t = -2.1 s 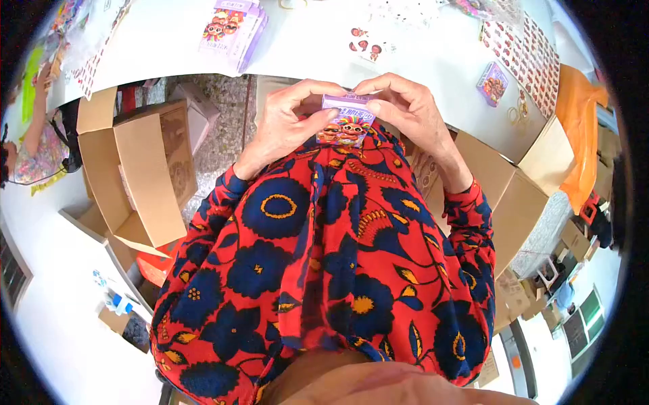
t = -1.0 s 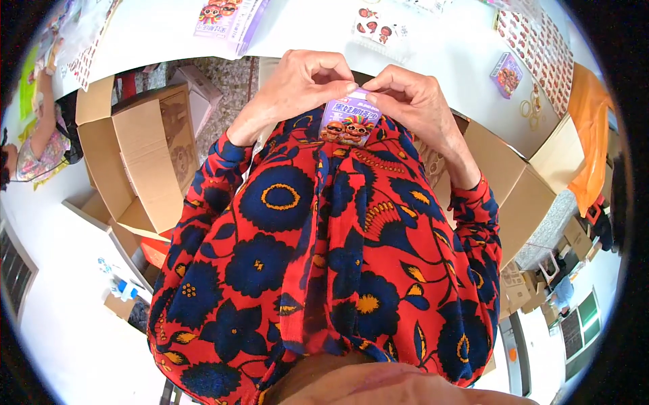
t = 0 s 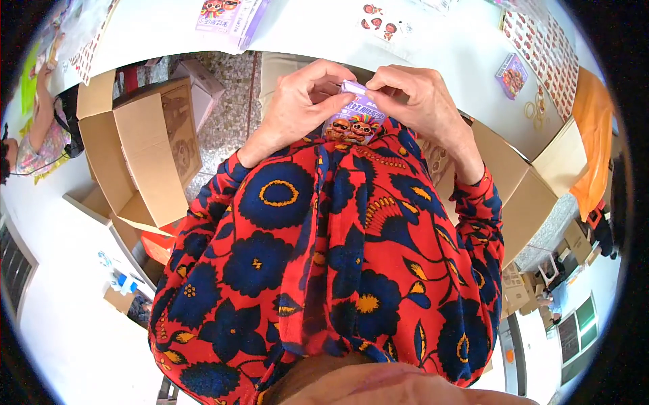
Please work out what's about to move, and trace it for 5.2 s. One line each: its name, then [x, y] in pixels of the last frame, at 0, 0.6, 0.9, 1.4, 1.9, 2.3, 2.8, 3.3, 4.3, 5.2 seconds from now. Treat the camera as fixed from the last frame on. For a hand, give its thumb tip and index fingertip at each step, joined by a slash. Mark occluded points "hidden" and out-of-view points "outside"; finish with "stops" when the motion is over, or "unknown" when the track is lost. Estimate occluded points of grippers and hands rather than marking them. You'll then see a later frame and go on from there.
purple cartoon-printed box: [354, 114] [356, 115] [351, 114] [349, 111] [478, 66] [518, 79] [521, 81] [528, 83] stops
purple cartoon-printed box: [220, 11] [220, 11] [220, 11] [220, 11] [220, 11] [220, 11] outside outside [365, 29] [362, 31]
left hand: [349, 100]/[349, 77] [352, 96]/[348, 81] [343, 86]/[341, 85] [332, 99]/[335, 87] [296, 56]/[293, 29] [248, 20]/[201, 0] [257, 17]/outside [262, 15]/outside [348, 25]/outside [370, 33]/outside
right hand: [372, 90]/[376, 86] [373, 90]/[377, 86] [377, 97]/[364, 86] [375, 107]/[371, 90] [501, 65]/[497, 50] [535, 83]/[543, 76] [496, 42]/[500, 25] [444, 28]/[441, 4] [391, 27]/outside [387, 32]/[392, 16]

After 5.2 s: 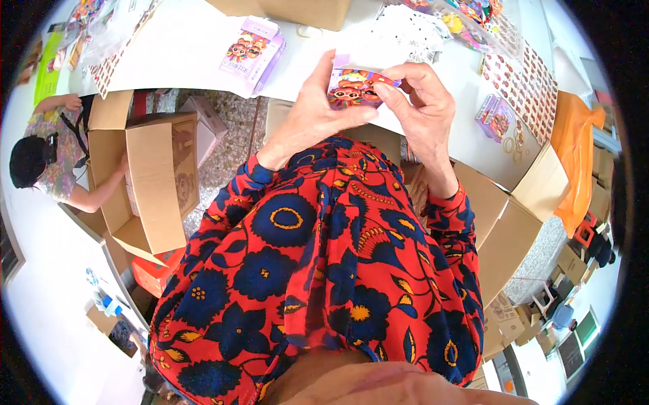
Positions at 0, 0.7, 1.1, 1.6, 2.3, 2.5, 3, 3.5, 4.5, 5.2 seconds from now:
purple cartoon-printed box: [358, 91] [359, 103] [365, 106] [365, 109] [359, 113] [353, 118] [352, 116] [368, 72] [240, 48] [313, 69]
left hand: [364, 90]/[349, 53] [374, 119]/[377, 100] [373, 121]/[380, 100] [377, 125]/[381, 107] [372, 127]/[371, 109] [373, 127]/[375, 111] [373, 122]/[376, 107] [346, 105]/[340, 34] [272, 59]/[272, 47] [332, 81]/[332, 61]
right hand: [378, 88]/[382, 74] [373, 97]/[362, 70] [395, 91]/[373, 73] [384, 88]/[374, 75] [386, 94]/[376, 82] [381, 108]/[368, 90] [386, 112]/[376, 84] [392, 56]/[377, 49] outside [361, 24]/outside

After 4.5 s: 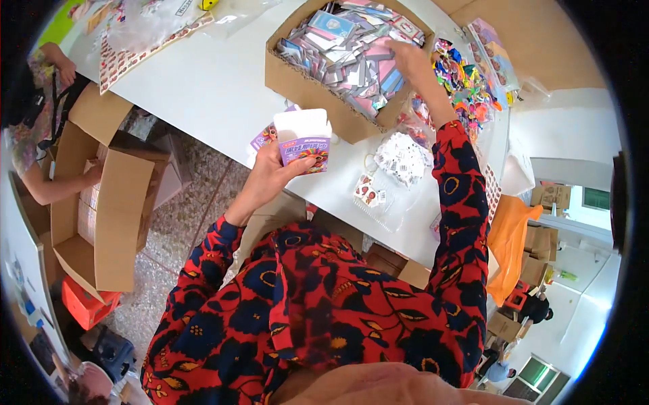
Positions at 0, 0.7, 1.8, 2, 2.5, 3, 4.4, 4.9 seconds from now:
purple cartoon-printed box: [304, 148] [356, 187] [357, 205] [350, 205] [349, 206] [364, 210] [368, 204] [376, 203]
blue foil card packet: hidden [402, 168] [363, 190] [353, 193] [354, 197] [371, 203] [374, 199] hidden
small cartoon sticker packet: [380, 197] [380, 197] [380, 197] [380, 197] [373, 190] [402, 217] hidden hidden
small white sachet: hidden hidden hidden hidden hidden hidden [427, 172] [393, 216]
left hand: [311, 161]/[309, 146] [357, 200]/[358, 181] [361, 219]/[360, 196] [351, 215]/[349, 195] [349, 215]/[347, 200] [361, 225]/[361, 210] [365, 217]/[364, 203] [375, 216]/[379, 204]
right hand: [395, 54]/[387, 44] [409, 179]/[418, 161] [428, 194]/[431, 184] [386, 194]/[385, 182] [372, 189]/[376, 186] [394, 216]/[396, 206] [427, 178]/[430, 175] [404, 200]/[404, 195]

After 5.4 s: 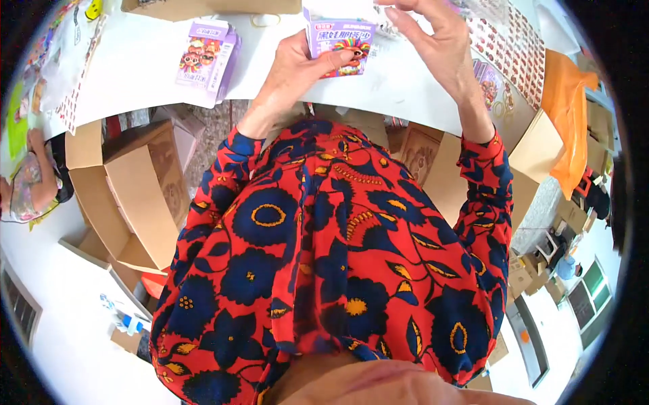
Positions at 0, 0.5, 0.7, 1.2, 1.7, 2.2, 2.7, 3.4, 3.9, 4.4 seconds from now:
purple cartoon-printed box: [342, 47] [315, 48] [313, 56] [319, 76] [311, 75] [319, 87] [355, 96] [336, 70] [343, 63] [351, 57]
left hand: [350, 55]/[347, 40] [321, 48]/[322, 37] [320, 55]/[321, 39] [332, 77]/[338, 54] [316, 76]/[320, 59] [323, 97]/[316, 79] [358, 115]/[357, 95] [345, 79]/[337, 62] [349, 77]/[345, 58] [356, 70]/[352, 52]
right hand: [392, 12]/outside [369, 126]/[360, 122] [345, 136]/[337, 135] [331, 116]/[332, 96] [315, 92]/[318, 80] [359, 147]/[363, 141] [400, 105]/[395, 97] outside outside outside

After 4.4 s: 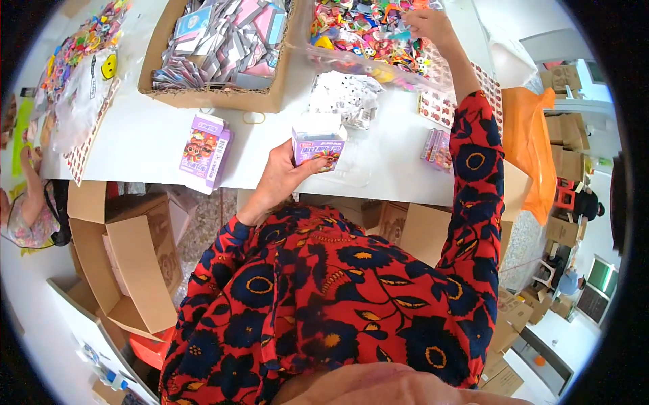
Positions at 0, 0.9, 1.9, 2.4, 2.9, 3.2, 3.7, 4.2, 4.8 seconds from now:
purple cartoon-printed box: [318, 150] [332, 145] [349, 137] [344, 128] [342, 137] [339, 137] [341, 145] [335, 147] [338, 156]
blue keychain trinket: [410, 17] [422, 17] [388, 80] [355, 98] [340, 114] [333, 115] [337, 139] [328, 126] [334, 134]
red cord trinket: hidden hidden [389, 133] [378, 125] [376, 133] [373, 131] [371, 131] [368, 132] [433, 40]
left hand: [323, 161]/[320, 145] [333, 155]/[330, 141] [355, 147]/[353, 128] [351, 136]/[347, 120] [352, 144]/[346, 132] [349, 148]/[344, 134] [347, 161]/[341, 143] [341, 160]/[335, 138] [344, 168]/[341, 145]
right hand: [406, 20]/[404, 20] outside/[435, 3] [447, 28]/[421, 32] [375, 71]/[364, 64] [354, 104]/[354, 92] [363, 117]/[349, 99] [354, 134]/[342, 121] [365, 145]/[365, 106] [439, 47]/[438, 32]

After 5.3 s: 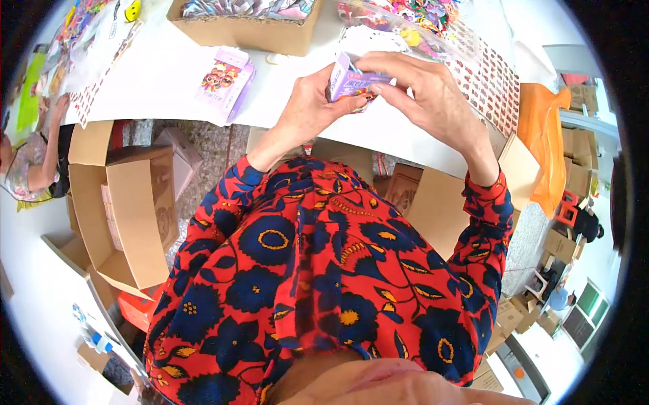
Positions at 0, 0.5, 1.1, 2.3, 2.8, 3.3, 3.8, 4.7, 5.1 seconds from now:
purple cartoon-printed box: [357, 85] [355, 90] [358, 91] [360, 104] [354, 106] [355, 113] [348, 119] [345, 122] [349, 114]
left hand: [365, 101]/[357, 82] [361, 104]/[351, 87] [361, 102]/[356, 67] [341, 103]/[336, 65] [339, 111]/[338, 70] [342, 117]/[331, 69] [338, 116]/[338, 81] [335, 114]/[332, 74] [338, 106]/[334, 69]
right hand: [380, 84]/[364, 62] [368, 106]/[355, 91] [376, 92]/[386, 58] [377, 106]/[369, 74] [379, 102]/[366, 77] [374, 93]/[366, 83] [376, 103]/[363, 90] [359, 110]/[348, 88] [365, 106]/[364, 80]

